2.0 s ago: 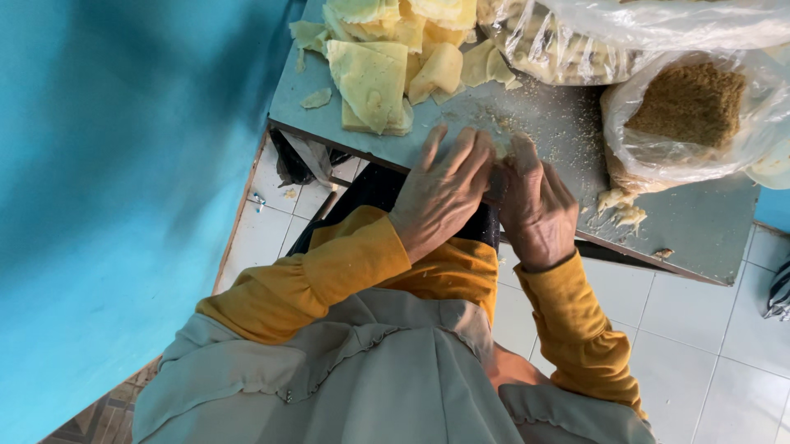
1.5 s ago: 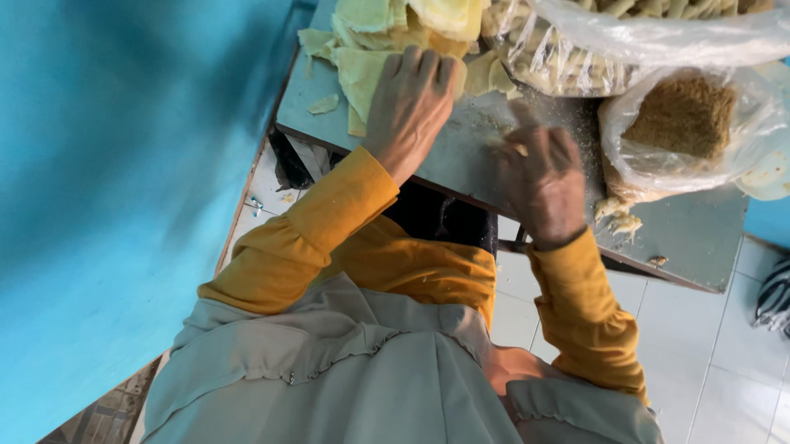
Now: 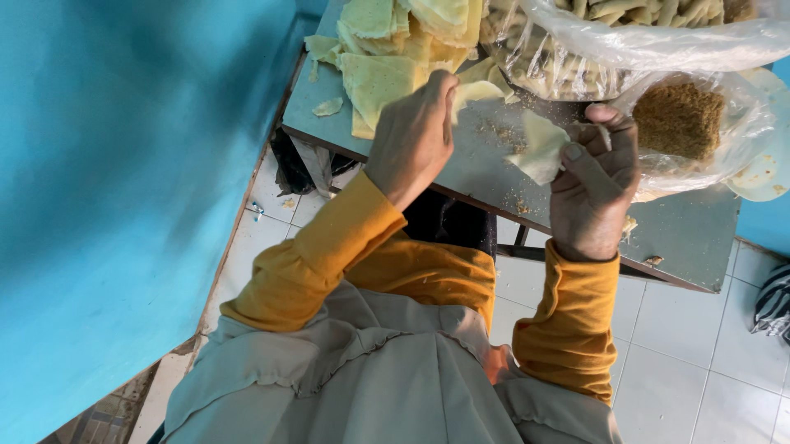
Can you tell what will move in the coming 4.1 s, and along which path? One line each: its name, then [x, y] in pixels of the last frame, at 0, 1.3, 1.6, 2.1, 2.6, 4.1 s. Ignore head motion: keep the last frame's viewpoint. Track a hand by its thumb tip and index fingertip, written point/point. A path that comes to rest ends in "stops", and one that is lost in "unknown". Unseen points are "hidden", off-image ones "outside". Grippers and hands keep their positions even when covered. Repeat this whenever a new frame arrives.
pale yellow pastry wrapper: [538, 147] [501, 174] [500, 174] [496, 173] stops
pale yellow pastry wrapper: [473, 94] [447, 91] stops
left hand: [450, 100]/[448, 87] [470, 204]/[477, 186] [470, 203]/[477, 186] [467, 205]/[475, 188] [470, 203]/[475, 185] [466, 178]/[459, 172]
right hand: [570, 151]/[595, 114] [631, 278]/[612, 223] [621, 249]/[591, 230] [540, 173]/[512, 135] [669, 136]/[660, 118] [527, 187]/[533, 165]

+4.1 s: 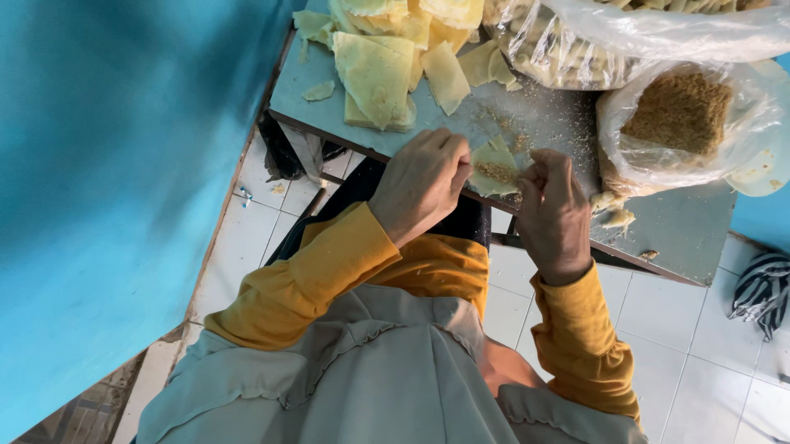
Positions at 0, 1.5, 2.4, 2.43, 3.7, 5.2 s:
pale yellow pastry wrapper: [494, 168] [497, 149] [501, 148] [501, 147] hidden hidden
pale yellow pastry wrapper: [446, 78] [446, 78] [446, 78] [446, 78] [446, 78] [508, 143]
left hand: [465, 170]/[458, 163] [479, 168]/[485, 152] [482, 171]/[481, 161] [480, 171]/[480, 161] [491, 157]/[473, 141] [482, 139]/[486, 103]
right hand: [528, 180]/[535, 157] [499, 163]/[506, 111] [506, 166]/[520, 126] [505, 168]/[519, 128] [504, 179]/[510, 125] [533, 157]/[535, 116]

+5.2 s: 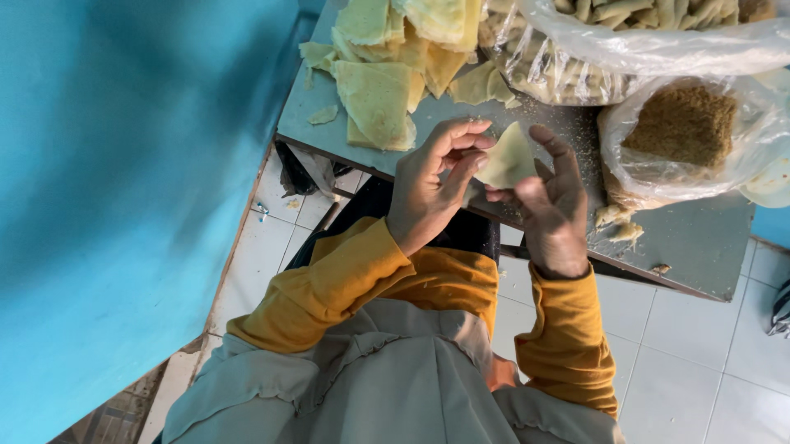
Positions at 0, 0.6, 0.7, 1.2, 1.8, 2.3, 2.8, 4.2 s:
pale yellow pastry wrapper: [507, 159] [516, 157] [493, 170] [486, 181] [486, 181] [486, 181] [490, 183] [482, 180]
thin torn pastry wrapper: hidden hidden hidden hidden [434, 238] [464, 101] stops
left hand: [478, 157]/[480, 123] [435, 192]/[446, 183] [443, 237]/[449, 226] [429, 224]/[438, 217] [439, 222]/[440, 221] [464, 154]/[469, 133] [468, 201]/[468, 181] [462, 175]/[463, 161]
right hand: [530, 173]/[532, 134] [541, 171]/[572, 119] [531, 177]/[565, 127] [646, 277]/[628, 246] [623, 263]/[607, 250] [549, 192]/[514, 156] [539, 193]/[501, 162] [484, 180]/[493, 169]

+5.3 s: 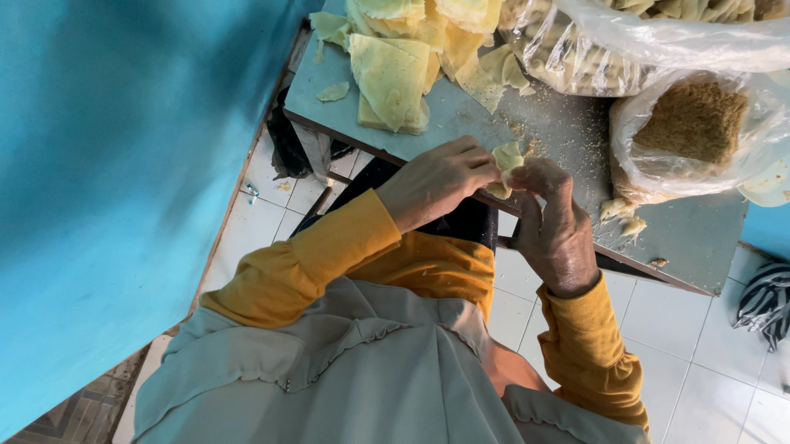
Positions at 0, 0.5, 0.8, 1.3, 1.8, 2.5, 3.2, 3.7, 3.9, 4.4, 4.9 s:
pale yellow pastry wrapper: [505, 169] [509, 156] [518, 154] [513, 154] [511, 155] [503, 141] hidden hidden hidden hidden hidden
pale yellow pastry wrapper: hidden hidden hidden hidden hidden hidden [396, 76] [405, 77] [433, 93] [508, 158] [505, 169]
left hand: [475, 185]/[494, 174] [492, 182]/[497, 170] [489, 173]/[496, 159] [488, 167]/[493, 159] [491, 176]/[491, 164] [457, 133]/[479, 82] [387, 71]/[380, 66] [390, 68]/[395, 62] [417, 93]/[418, 91] [480, 205]/[489, 174] [477, 201]/[481, 186]
right hand: [526, 191]/[532, 163] [519, 168]/[535, 125] [515, 171]/[530, 142] [515, 177]/[531, 145] [514, 177]/[531, 135] [518, 149]/[534, 97] [433, 95]/[453, 32] [420, 83]/[430, 8] [436, 102]/[463, 30] [641, 227]/[621, 193] [620, 229]/[587, 208]

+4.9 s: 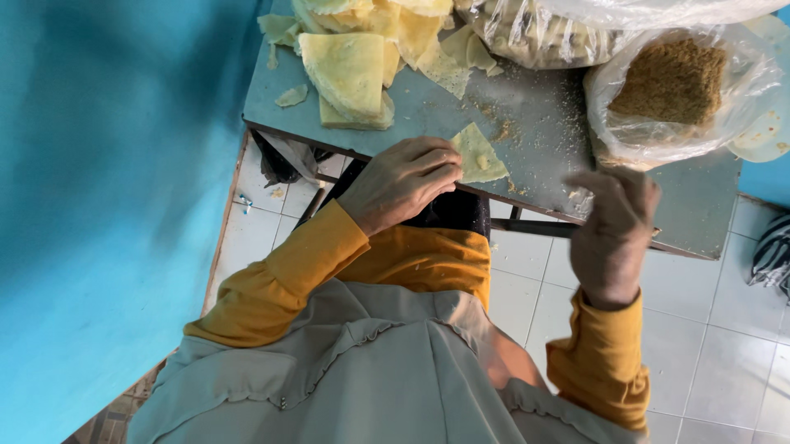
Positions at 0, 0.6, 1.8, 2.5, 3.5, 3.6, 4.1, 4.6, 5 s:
pale yellow pastry wrapper: [476, 155] [471, 156] [466, 157] [473, 158] [472, 150] [473, 150] [475, 140] [476, 151] [477, 139]
left hand: [453, 191]/[454, 176] [454, 179]/[451, 163] [439, 159]/[438, 154] [452, 161]/[449, 155] [449, 176]/[454, 168] [451, 176]/[457, 166] [464, 168]/[468, 153] [459, 144]/[465, 135] [460, 160]/[463, 149]
right hand: [604, 203]/[567, 186] [501, 163]/[477, 136] [469, 150]/[487, 122] [508, 170]/[516, 134] [488, 168]/[501, 137] [491, 169]/[496, 135] [490, 145]/[486, 97] [478, 153]/[483, 98] [482, 166]/[493, 131]

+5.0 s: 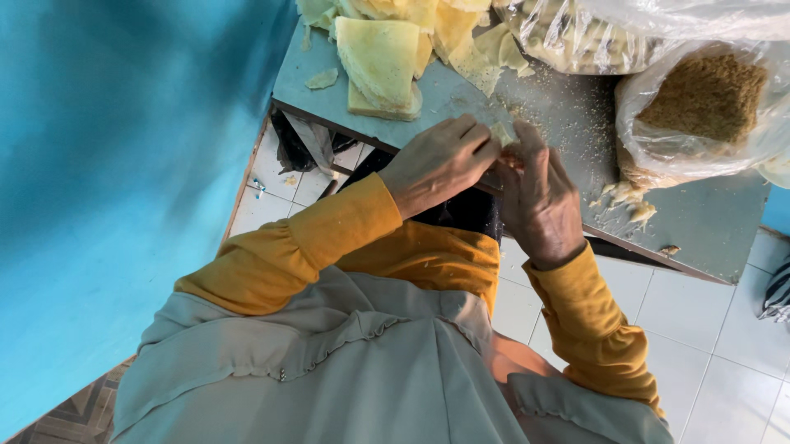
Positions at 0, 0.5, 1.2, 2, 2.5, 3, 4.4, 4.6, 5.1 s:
pale yellow pastry wrapper: hidden hidden hidden [383, 60] [373, 48] [485, 137] [512, 120] [502, 139] [501, 148]
pale yellow pastry wrapper: hidden hidden hidden hidden hidden hidden [413, 59] [397, 55] [397, 55]
left hand: [482, 158]/[487, 148] [480, 158]/[483, 146] [473, 176]/[466, 148] [346, 63]/[351, 25] [364, 70]/[341, 26] [482, 126]/[480, 107] [404, 50]/[412, 16] [471, 149]/[478, 120] [473, 189]/[479, 162]
right hand: [505, 165]/[521, 130] [517, 154]/[525, 117] [497, 177]/[512, 141] [774, 14]/outside [405, 52]/outside [506, 141]/[537, 99] [515, 139]/[539, 98] [547, 189]/[561, 153] [635, 253]/[613, 201]

